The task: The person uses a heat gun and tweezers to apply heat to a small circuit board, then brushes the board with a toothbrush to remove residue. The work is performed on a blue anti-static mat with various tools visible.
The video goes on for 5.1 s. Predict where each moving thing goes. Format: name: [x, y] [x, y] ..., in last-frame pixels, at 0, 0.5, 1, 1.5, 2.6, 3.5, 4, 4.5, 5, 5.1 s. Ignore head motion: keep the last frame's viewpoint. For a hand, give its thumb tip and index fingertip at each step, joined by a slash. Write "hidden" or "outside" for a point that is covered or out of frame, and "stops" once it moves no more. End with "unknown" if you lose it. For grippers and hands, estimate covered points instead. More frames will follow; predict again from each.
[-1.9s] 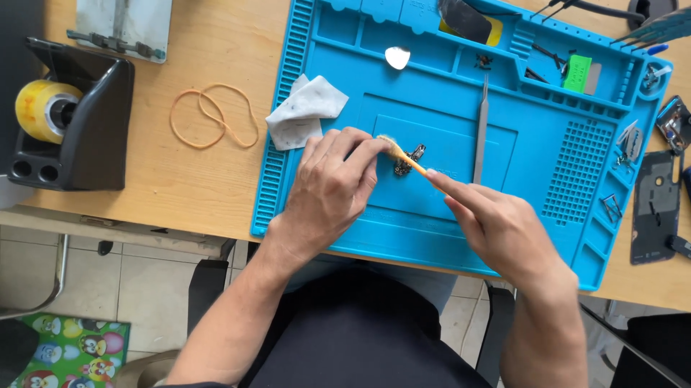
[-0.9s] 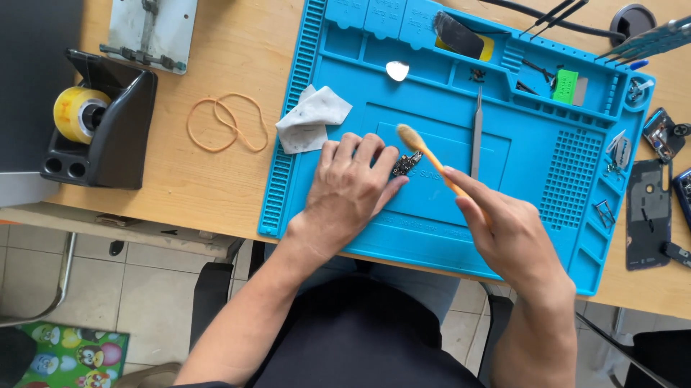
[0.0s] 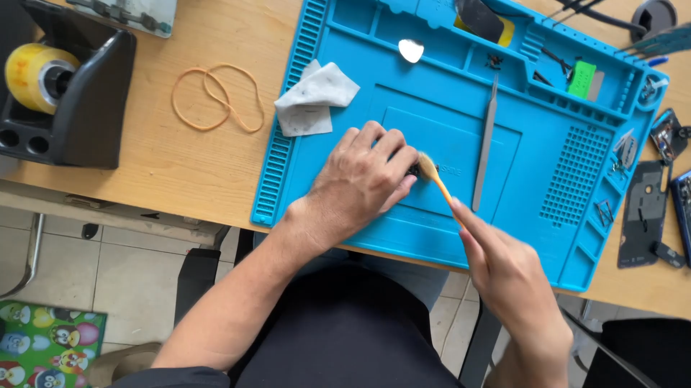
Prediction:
yellow toothbrush: [445, 192] [439, 186] [422, 185] [443, 177] [437, 161] [453, 168] [445, 183] [442, 176] [457, 182] [446, 191]
left hand: [412, 176]/[408, 155] [413, 178]/[406, 154] [402, 149]/[409, 142] [409, 158]/[412, 142] [414, 172]/[409, 150] [412, 172]/[405, 158] [412, 168]/[402, 156] [411, 166]/[400, 154] [412, 172]/[400, 158] [413, 174]/[399, 158]
right hand: [463, 240]/[458, 200] [453, 232]/[448, 194] [443, 234]/[431, 192] [458, 226]/[455, 184] [454, 208]/[449, 168] [465, 225]/[464, 180] [457, 230]/[458, 188] [455, 223]/[453, 182] [465, 229]/[464, 191] [462, 230]/[462, 194]

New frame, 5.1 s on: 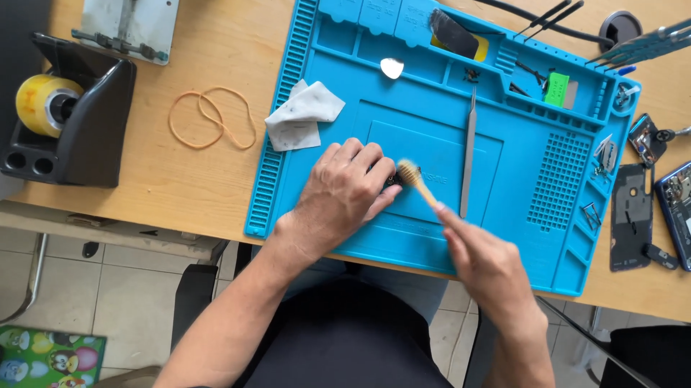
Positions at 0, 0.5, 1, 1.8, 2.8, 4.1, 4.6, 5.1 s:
yellow toothbrush: [432, 202] [443, 201] [462, 199] [446, 205] [439, 195] [444, 225] [440, 229] [440, 219]
small black circuit board: [395, 179] [398, 178] [410, 182] [415, 178] [416, 180] [421, 176] stops
left hand: [398, 186]/[384, 171] [397, 186]/[381, 172] [407, 216]/[393, 205] [405, 198]/[411, 192] [402, 205]/[420, 190] stops
right hand: [450, 239]/[446, 203] [450, 247]/[447, 212] [472, 240]/[469, 206] [452, 250]/[451, 210] [449, 244]/[446, 202] [448, 269]/[450, 231] [444, 276]/[447, 236] [445, 267]/[446, 225]

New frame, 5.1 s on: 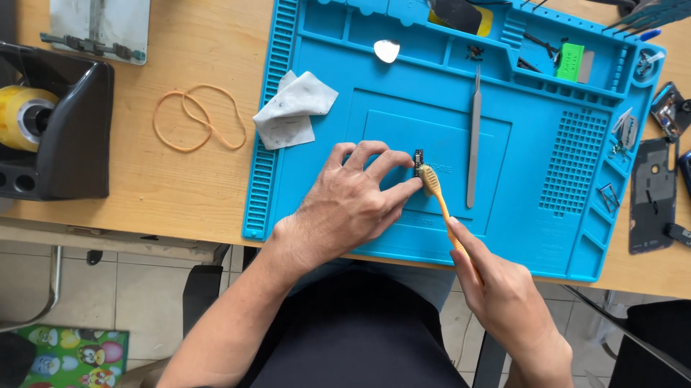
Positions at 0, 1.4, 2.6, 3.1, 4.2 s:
yellow toothbrush: [445, 211] [526, 99] [514, 135] [505, 153] [519, 127]
small black circuit board: [419, 165] [496, 127] [502, 172] hidden [505, 168]
left hand: [404, 197]/[419, 182] [493, 134]/[491, 120] [489, 152]/[492, 154] [474, 166]/[480, 167] [488, 143]/[488, 154]
right hand: [453, 261]/[452, 218] [476, 137]/[496, 106] [494, 182]/[487, 176] [494, 200]/[485, 192] [516, 172]/[493, 163]

